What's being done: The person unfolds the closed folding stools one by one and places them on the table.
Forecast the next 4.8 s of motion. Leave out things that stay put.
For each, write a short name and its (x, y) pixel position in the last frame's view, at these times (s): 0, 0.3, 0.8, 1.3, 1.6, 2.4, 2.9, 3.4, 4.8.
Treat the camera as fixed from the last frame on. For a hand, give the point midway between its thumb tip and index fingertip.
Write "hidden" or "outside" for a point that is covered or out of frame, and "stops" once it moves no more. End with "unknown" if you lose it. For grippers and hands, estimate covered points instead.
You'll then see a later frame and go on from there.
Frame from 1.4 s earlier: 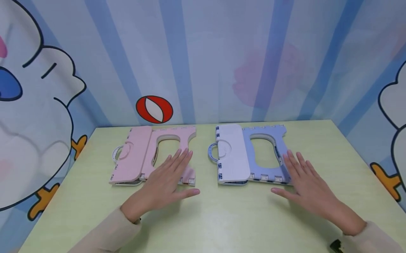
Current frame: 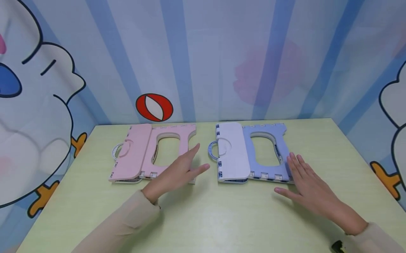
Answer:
blue and white folding stool: (250, 153) (250, 153) (250, 153) (250, 153) (250, 153) (250, 152) (250, 152) (250, 152) (257, 144)
left hand: (204, 152) (205, 148) (204, 144) (206, 143) (209, 143) (213, 145) (213, 145) (212, 145) (216, 130)

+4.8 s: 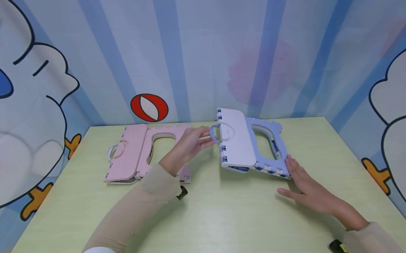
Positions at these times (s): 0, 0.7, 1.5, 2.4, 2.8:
blue and white folding stool: (251, 143) (256, 138) (265, 134) (273, 131) (277, 128)
left hand: (211, 129) (218, 121) (230, 109) (244, 98) (251, 95)
right hand: (276, 169) (280, 168) (283, 165) (288, 164) (289, 163)

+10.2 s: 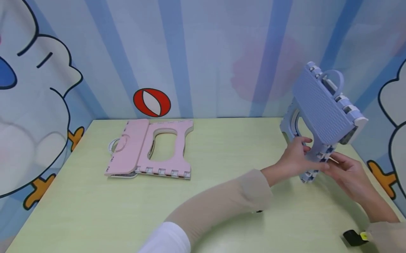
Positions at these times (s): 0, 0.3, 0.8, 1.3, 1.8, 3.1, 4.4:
blue and white folding stool: (320, 122) (320, 122) (321, 121) (321, 121) (319, 121) (313, 122) (308, 123)
left hand: (309, 149) (308, 151) (307, 154) (305, 153) (302, 153) (294, 153) (286, 154)

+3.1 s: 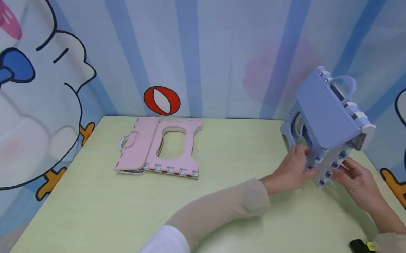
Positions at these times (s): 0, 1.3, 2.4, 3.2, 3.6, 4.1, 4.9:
blue and white folding stool: (325, 126) (321, 127) (317, 127) (315, 127) stops
left hand: (304, 157) (297, 157) (291, 157) (288, 156) (286, 156) (284, 156) (283, 155)

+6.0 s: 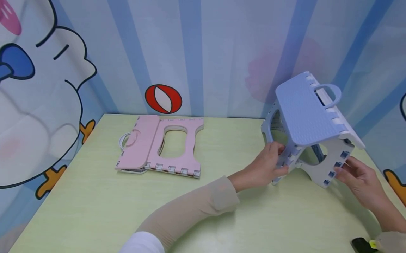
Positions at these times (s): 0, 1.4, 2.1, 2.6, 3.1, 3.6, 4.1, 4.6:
left hand: (279, 155) (274, 154) (274, 155) (273, 152) (268, 132) (276, 117) (292, 106) (303, 105)
right hand: (323, 158) (324, 158) (324, 158) (323, 159) (336, 154) (356, 136) (358, 114) (332, 106)

